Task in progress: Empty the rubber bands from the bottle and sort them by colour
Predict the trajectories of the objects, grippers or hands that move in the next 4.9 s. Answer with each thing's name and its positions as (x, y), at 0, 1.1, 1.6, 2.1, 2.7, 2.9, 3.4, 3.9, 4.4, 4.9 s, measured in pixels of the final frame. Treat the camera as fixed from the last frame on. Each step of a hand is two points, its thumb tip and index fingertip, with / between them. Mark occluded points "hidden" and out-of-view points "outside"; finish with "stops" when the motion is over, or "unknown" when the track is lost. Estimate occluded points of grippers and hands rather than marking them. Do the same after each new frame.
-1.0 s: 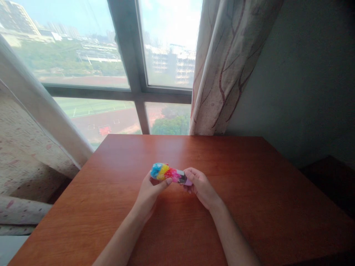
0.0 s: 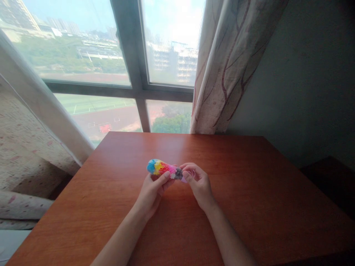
clear plastic bottle: (165, 170) (100, 158) (92, 166) (95, 166) (88, 166) (87, 165) (91, 165) (83, 165) stops
pink bottle cap: (187, 176) (141, 153) (122, 151) stops
bunch of black rubber bands: (179, 174) (119, 157) (114, 169) (117, 171) (111, 171) (110, 171) (116, 169) (107, 169) (107, 168) (111, 181)
left hand: (171, 172)/(172, 166) (107, 159)/(103, 156) (100, 168)/(99, 161) (102, 168)/(101, 162) (95, 166)/(94, 163) (95, 166)/(92, 161) (100, 166)/(98, 160) (88, 164)/(86, 159) (90, 164)/(87, 161) (97, 166)/(88, 162)
right hand: (184, 173)/(183, 173) (139, 158)/(137, 151) (122, 155)/(120, 147) (130, 166)/(128, 158) (122, 176)/(121, 180) (121, 178)/(121, 181) (116, 169)/(118, 170) (117, 175)/(115, 176) (112, 185)/(109, 170) (119, 175)/(117, 174)

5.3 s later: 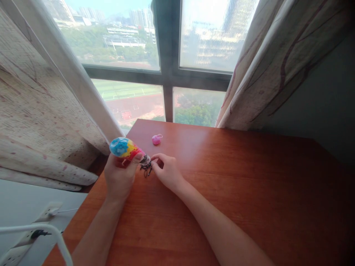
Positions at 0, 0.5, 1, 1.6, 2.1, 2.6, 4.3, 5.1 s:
clear plastic bottle: (129, 151) (129, 151) (127, 150) (126, 151) (125, 150) (131, 147) (114, 162) (130, 152)
left hand: (145, 156)/(133, 149) (142, 155)/(132, 147) (140, 154)/(130, 145) (137, 152)/(124, 145) (137, 151)/(124, 145) (141, 147)/(134, 144) (128, 162)/(113, 156) (143, 156)/(128, 150)
right hand: (153, 163)/(149, 162) (155, 161)/(150, 160) (151, 158)/(149, 160) (153, 159)/(152, 161) (154, 160)/(150, 156) (148, 167)/(143, 148) (155, 173)/(149, 173) (161, 166)/(151, 162)

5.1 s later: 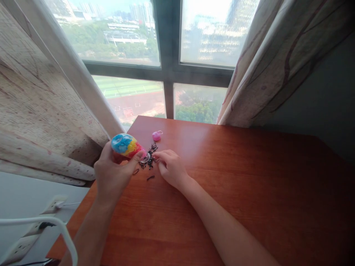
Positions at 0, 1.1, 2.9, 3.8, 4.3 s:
right hand: (161, 162)/(151, 158) (148, 160)/(149, 157) (156, 162)/(150, 163) (144, 175)/(137, 156) (153, 160)/(152, 150)

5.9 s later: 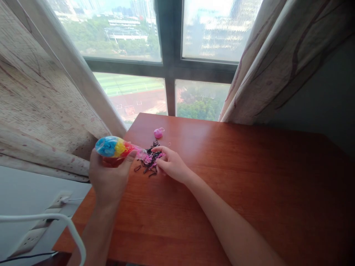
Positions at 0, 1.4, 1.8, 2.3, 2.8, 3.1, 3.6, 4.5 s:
clear plastic bottle: (119, 149) (141, 141) (137, 138) (132, 138) (126, 135) (126, 135) (128, 136) (130, 137)
left hand: (138, 152)/(119, 145) (146, 138)/(142, 138) (144, 137)/(136, 136) (140, 136)/(131, 137) (140, 136)/(125, 132) (143, 138)/(127, 133) (139, 136)/(129, 136) (140, 136)/(129, 133)
right hand: (157, 163)/(151, 153) (145, 165)/(141, 142) (153, 162)/(146, 143) (152, 164)/(148, 144) (162, 157)/(157, 142) (163, 156)/(159, 143) (160, 156)/(153, 146) (150, 159)/(148, 146)

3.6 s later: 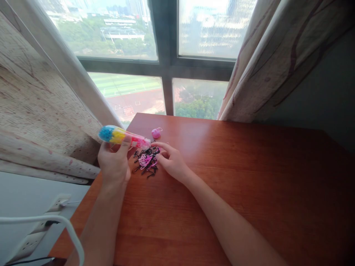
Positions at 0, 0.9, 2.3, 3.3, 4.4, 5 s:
clear plastic bottle: (124, 137) (126, 138) (117, 146) (134, 147) (126, 136) (107, 139)
left hand: (135, 137)/(125, 137) (136, 137)/(125, 134) (134, 149)/(118, 144) (142, 144)/(133, 143) (140, 137)/(125, 133) (130, 146)/(109, 139)
right hand: (157, 157)/(151, 146) (147, 160)/(146, 147) (157, 156)/(152, 156) (153, 167)/(145, 156) (161, 155)/(155, 149) (162, 155)/(156, 151)

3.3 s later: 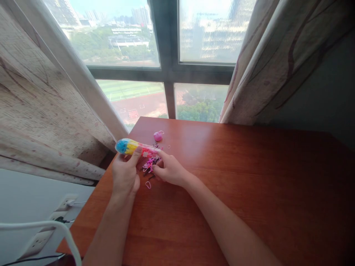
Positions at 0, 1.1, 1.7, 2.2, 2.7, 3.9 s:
clear plastic bottle: (137, 149) (129, 139) (112, 142) (114, 144) (120, 153) (110, 167)
left hand: (143, 146)/(136, 145) (142, 140)/(129, 137) (133, 148)/(114, 142) (133, 147)/(116, 143) (133, 159)/(116, 150) (119, 161)/(112, 163)
right hand: (154, 169)/(147, 158) (162, 158)/(157, 151) (163, 157)/(157, 154) (159, 159)/(152, 155) (156, 160)/(150, 156) (151, 171)/(138, 168)

